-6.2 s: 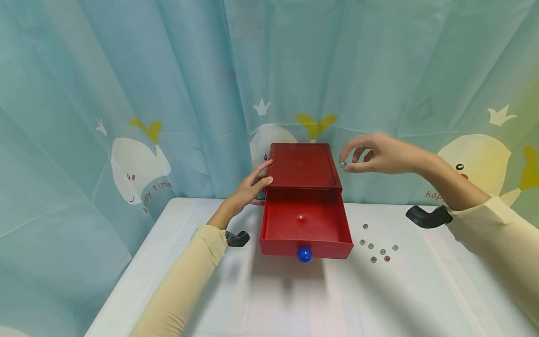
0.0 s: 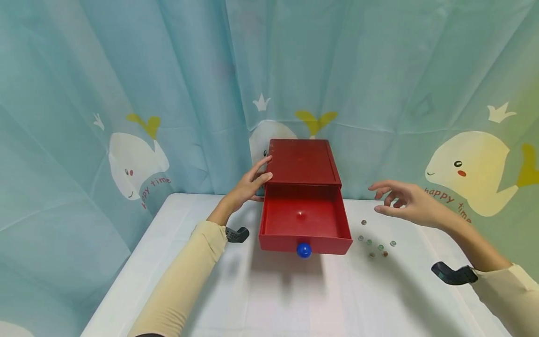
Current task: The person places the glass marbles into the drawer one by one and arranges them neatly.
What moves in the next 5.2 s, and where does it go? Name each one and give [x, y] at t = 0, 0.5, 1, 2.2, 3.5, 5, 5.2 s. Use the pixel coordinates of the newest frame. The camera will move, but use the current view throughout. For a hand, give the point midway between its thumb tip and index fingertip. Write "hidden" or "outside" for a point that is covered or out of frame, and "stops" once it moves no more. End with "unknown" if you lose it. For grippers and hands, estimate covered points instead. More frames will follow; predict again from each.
clear glass marble: [393, 243] [393, 243] [393, 243] [393, 243] [393, 242] [398, 231] [399, 224]
right hand: [374, 202] [385, 218] [391, 230] [393, 246] [394, 247] [399, 234] [400, 228]

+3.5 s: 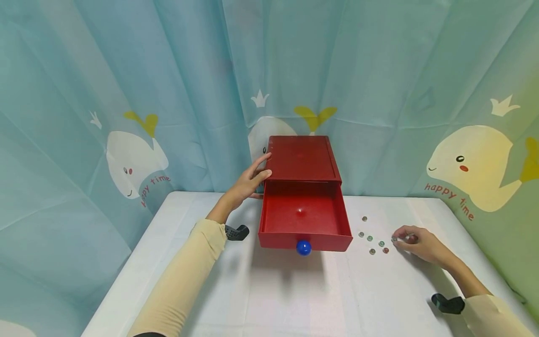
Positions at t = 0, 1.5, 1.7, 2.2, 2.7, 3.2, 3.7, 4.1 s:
clear glass marble: [394, 239] [399, 228] [400, 221] [402, 197] [406, 179] [402, 173] [388, 169] [369, 166]
right hand: [395, 243] [400, 231] [401, 224] [404, 203] [407, 185] [404, 179] [391, 174] [371, 171]

